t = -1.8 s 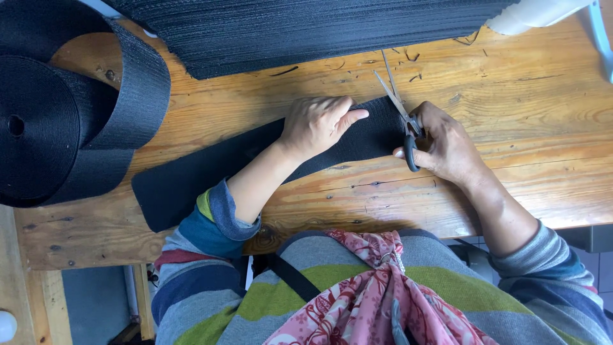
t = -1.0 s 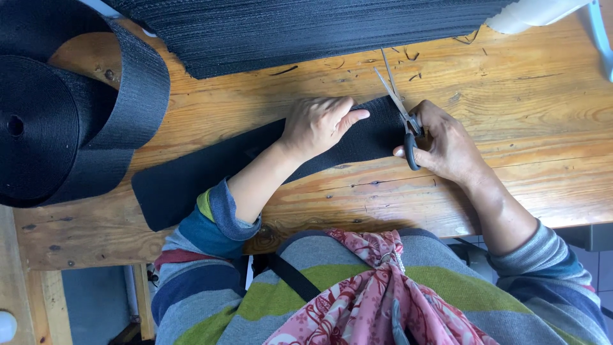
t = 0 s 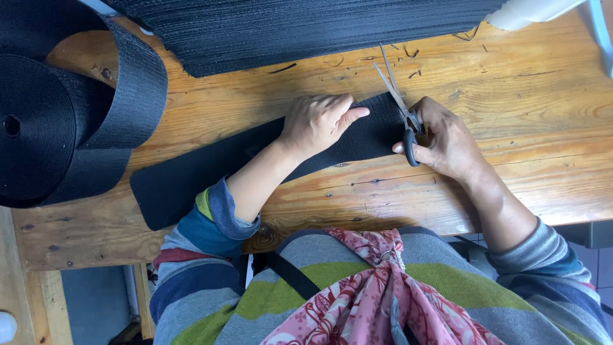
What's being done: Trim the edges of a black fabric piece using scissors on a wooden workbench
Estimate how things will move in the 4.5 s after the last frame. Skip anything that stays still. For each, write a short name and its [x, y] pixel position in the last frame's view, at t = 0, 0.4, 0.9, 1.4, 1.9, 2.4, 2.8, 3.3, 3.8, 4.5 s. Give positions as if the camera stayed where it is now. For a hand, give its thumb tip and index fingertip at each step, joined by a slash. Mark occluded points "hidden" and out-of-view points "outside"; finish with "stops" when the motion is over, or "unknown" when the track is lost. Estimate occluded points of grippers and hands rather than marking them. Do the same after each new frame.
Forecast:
black-handled scissors: [406, 114] [406, 114] [407, 111] [423, 96] [422, 109] [416, 109] stops
left hand: [367, 110]/[350, 110] [366, 111]/[351, 110] [367, 111]/[350, 113] [368, 112]/[340, 117] stops
right hand: [394, 148]/[417, 132] [392, 146]/[417, 132] [394, 141]/[417, 134] [427, 138]/[438, 116] [430, 154]/[441, 116] [423, 151]/[441, 112] [422, 148]/[442, 117] [422, 147]/[440, 113] stops

